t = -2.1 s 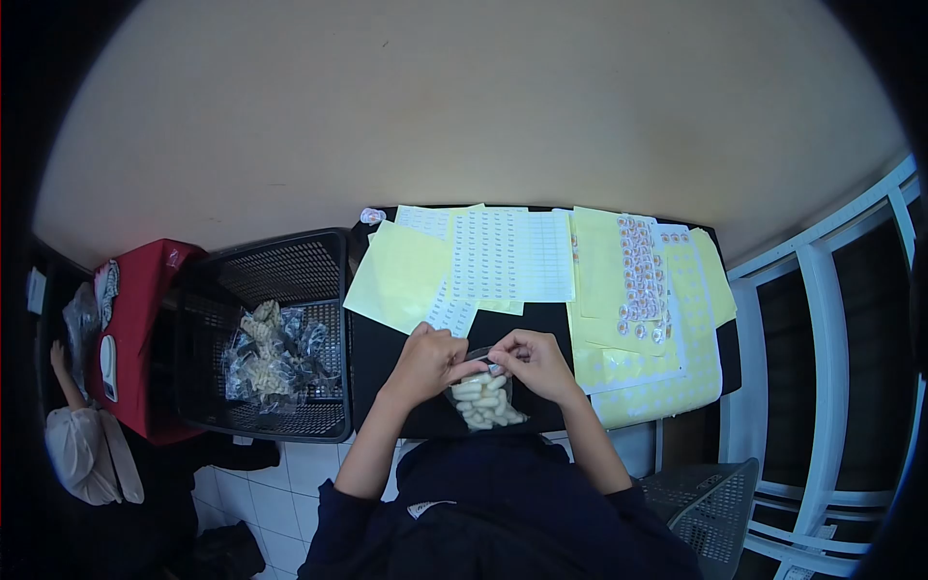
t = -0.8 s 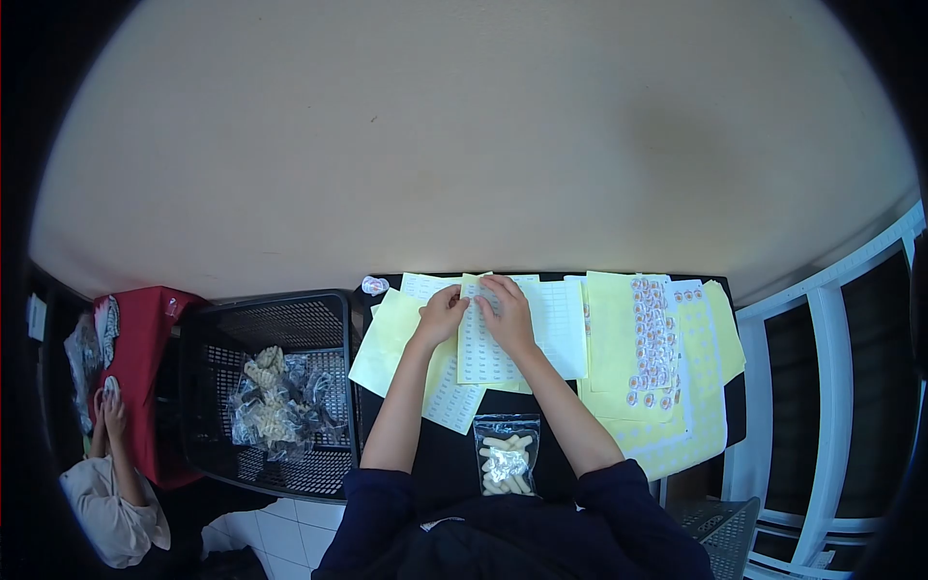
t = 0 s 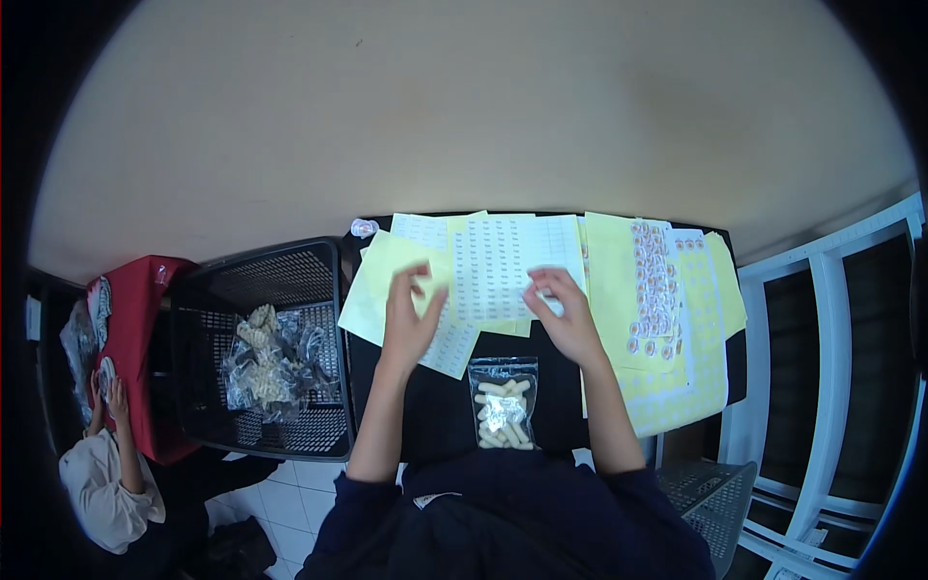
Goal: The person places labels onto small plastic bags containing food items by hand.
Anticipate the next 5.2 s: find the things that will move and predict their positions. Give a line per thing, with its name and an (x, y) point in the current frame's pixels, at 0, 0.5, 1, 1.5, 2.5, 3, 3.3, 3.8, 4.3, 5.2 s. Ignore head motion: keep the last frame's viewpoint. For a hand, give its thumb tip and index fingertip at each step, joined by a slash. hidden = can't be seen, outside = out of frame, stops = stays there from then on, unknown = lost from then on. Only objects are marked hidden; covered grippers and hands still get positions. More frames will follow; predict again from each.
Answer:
small white label: hidden (527, 383) (508, 398) (504, 401) (487, 386) hidden hidden hidden hidden hidden
round red and white sticker: hidden hidden hidden hidden hidden hidden hidden hidden (644, 336) (509, 423)
left hand: (443, 292)/(426, 268) (486, 392)/(479, 372) (491, 393)/(508, 385) (494, 398)/(509, 389) (476, 393)/(480, 379) (337, 359)/(311, 345) (368, 388)/(342, 377) (621, 363)/(627, 331) (614, 355)/(617, 325) (486, 343)/(489, 329)
right hand: (526, 297)/(530, 294) (528, 393)/(541, 381) (521, 407)/(524, 402) (517, 405)/(525, 404) (522, 378)/(539, 350) (518, 357)/(525, 340) (633, 357)/(652, 347) (638, 334)/(647, 335) (641, 334)/(642, 334) (515, 427)/(524, 420)

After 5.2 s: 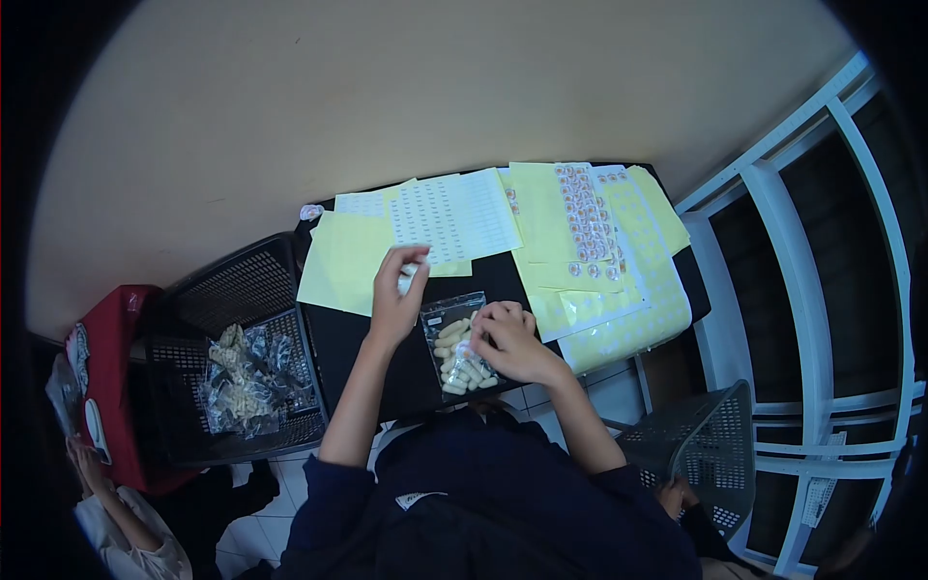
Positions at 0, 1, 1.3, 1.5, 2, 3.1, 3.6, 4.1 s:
clear zip bag of pale snack sticks: (461, 347) (460, 347) (462, 347) (473, 347) (710, 452) hidden hidden hidden
left hand: (424, 266)/(425, 254) (455, 358)/(450, 349) (459, 360)/(458, 341) (469, 368)/(468, 340) (461, 351)/(461, 333) (256, 443)/(239, 433) stops
right hand: (472, 349)/(480, 344) (465, 347)/(457, 315) (464, 353)/(504, 310) (483, 352)/(523, 310) (712, 448)/(708, 464) (242, 378)/(238, 367) (227, 366)/(218, 331) (231, 370)/(231, 339)

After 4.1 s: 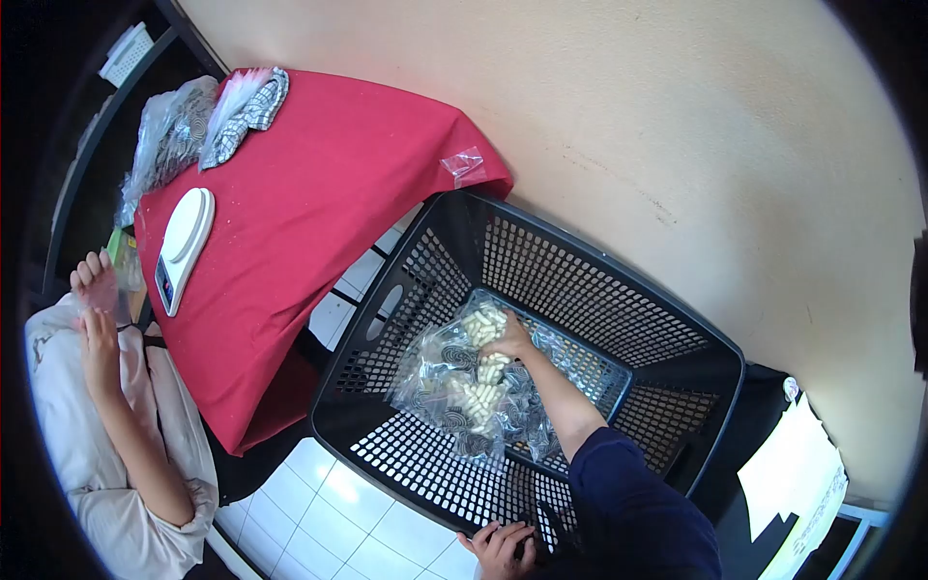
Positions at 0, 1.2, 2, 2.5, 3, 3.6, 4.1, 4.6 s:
clear zip bag of pale snack sticks: hidden (798, 524) (800, 551) (812, 579) hidden hidden hidden hidden
clear zip bag of pale snack sticks: hidden (749, 559) (803, 532) stops
clear zip bag of pale snack sticks: hidden (745, 538) (747, 559) stops
left hand: (527, 538)/(528, 528) (729, 572)/(739, 543) (792, 560)/(808, 530) (817, 575)/(824, 562) unknown
right hand: (483, 353)/(505, 310) (734, 579)/(779, 535) (778, 559)/(809, 550) unknown

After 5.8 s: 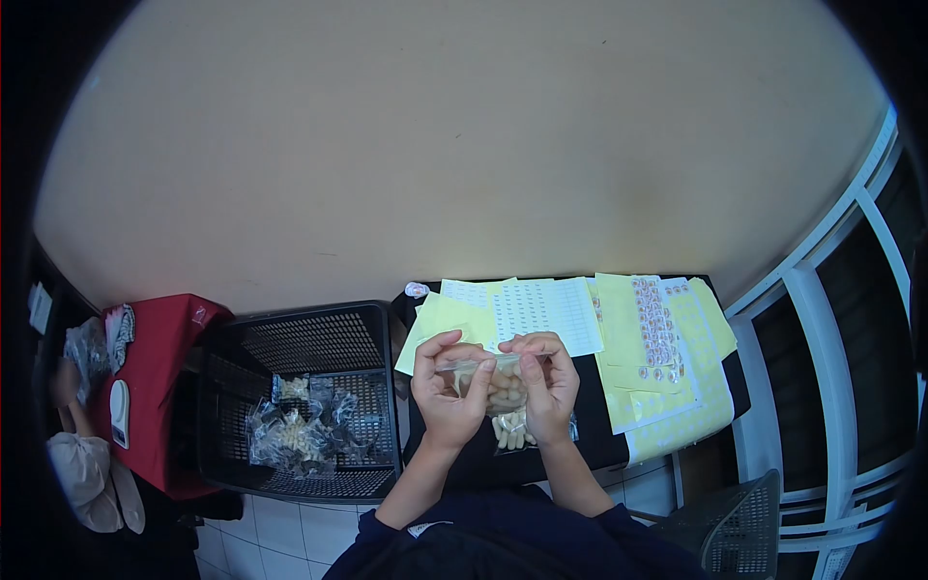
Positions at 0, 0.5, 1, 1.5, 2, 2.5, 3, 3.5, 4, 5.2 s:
clear zip bag of pale snack sticks: (496, 384) (502, 383) (507, 382) (497, 383) (481, 444) (458, 333) (473, 326) (469, 325) (473, 323) (492, 353)
small white label: hidden hidden hidden hidden hidden hidden hidden hidden (501, 294) (518, 338)
left hand: (490, 362)/(455, 334) (495, 362)/(461, 329) (482, 358)/(480, 354) (497, 374)/(495, 369) (470, 430)/(473, 428) (461, 285)/(461, 301) (463, 266)/(470, 297) (468, 266)/(470, 295) (471, 265)/(473, 295) (463, 324)/(471, 321)
right hand: (524, 356)/(524, 351) (538, 350)/(535, 350) (555, 358)/(553, 352) (516, 370)/(518, 367) (492, 431)/(498, 428) (499, 309)/(512, 284) (497, 308)/(510, 278) (498, 306)/(506, 284) (504, 297)/(505, 289) (522, 340)/(568, 301)

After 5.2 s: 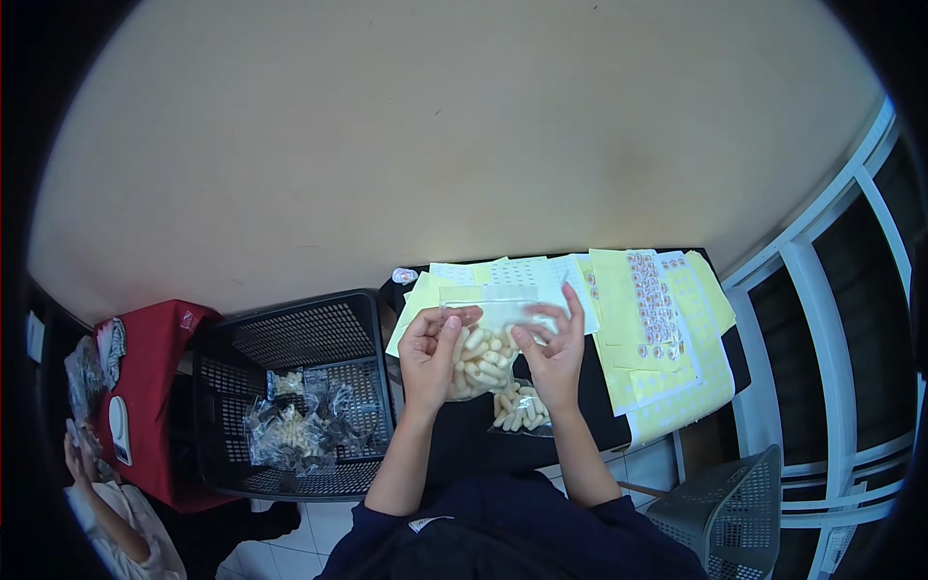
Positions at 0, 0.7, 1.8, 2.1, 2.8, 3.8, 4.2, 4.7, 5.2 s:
clear zip bag of pale snack sticks: (484, 345) (499, 391) (447, 420) (451, 437) (535, 433) (616, 333) (620, 334) (639, 331) (624, 323)
clear zip bag of pale snack sticks: (528, 407) (528, 407) (528, 407) (534, 400) (569, 390) stops
small white label: (512, 326) (494, 354) hidden hidden hidden hidden hidden hidden hidden
left hand: (452, 317)/(461, 312) (479, 358)/(495, 346) (411, 400)/(417, 395) (414, 420)/(420, 417) (530, 380)/(541, 391) (620, 315)/(627, 326) (621, 316)/(630, 326) (643, 314)/(646, 323) (630, 305)/(632, 318)
right hand: (516, 329)/(564, 284) (506, 359)/(515, 353) (573, 420)/(589, 401) (570, 412)/(579, 384) (652, 366)/(660, 355) (653, 346)/(656, 328) (654, 344)/(660, 336) stops

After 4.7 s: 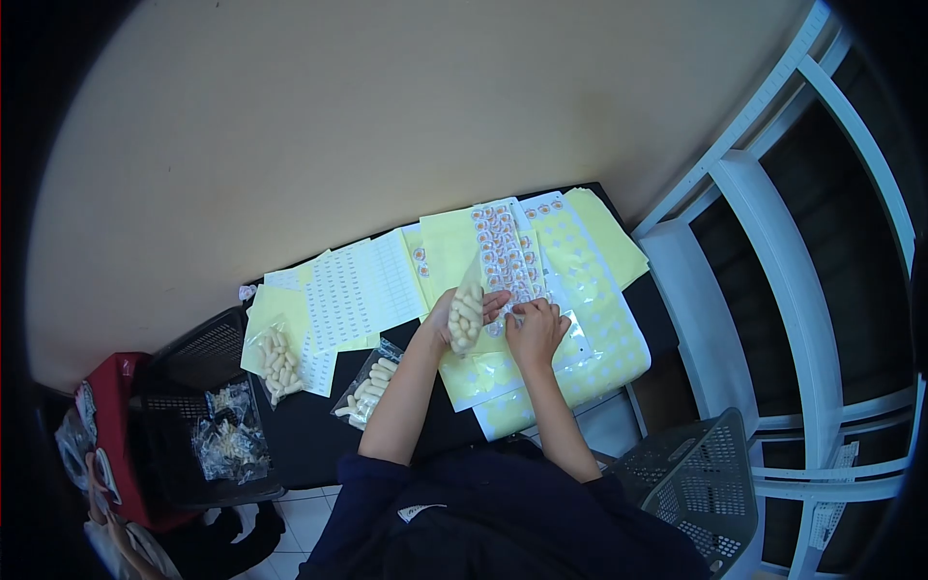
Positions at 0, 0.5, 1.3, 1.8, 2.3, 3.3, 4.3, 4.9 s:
clear zip bag of pale snack sticks: (465, 309) (451, 300) (444, 288) (445, 285) (445, 323) (423, 299) stops
round red and white sticker: hidden hidden hidden (506, 304) (513, 308) (506, 303) (382, 382) (365, 396)
left hand: (476, 284)/(477, 296) (465, 275)/(463, 292) (456, 264)/(463, 283) (453, 262)/(459, 281) (463, 268)/(461, 283) (484, 304)/(501, 299) (318, 378)/(310, 359) (358, 423)/(346, 402)
right hand: (511, 317)/(517, 312) (512, 312)/(516, 311) (512, 307)/(514, 307) (508, 313)/(510, 309) (507, 311)/(514, 308) (509, 313)/(511, 307) (388, 383)/(397, 377) (368, 398)/(377, 390)

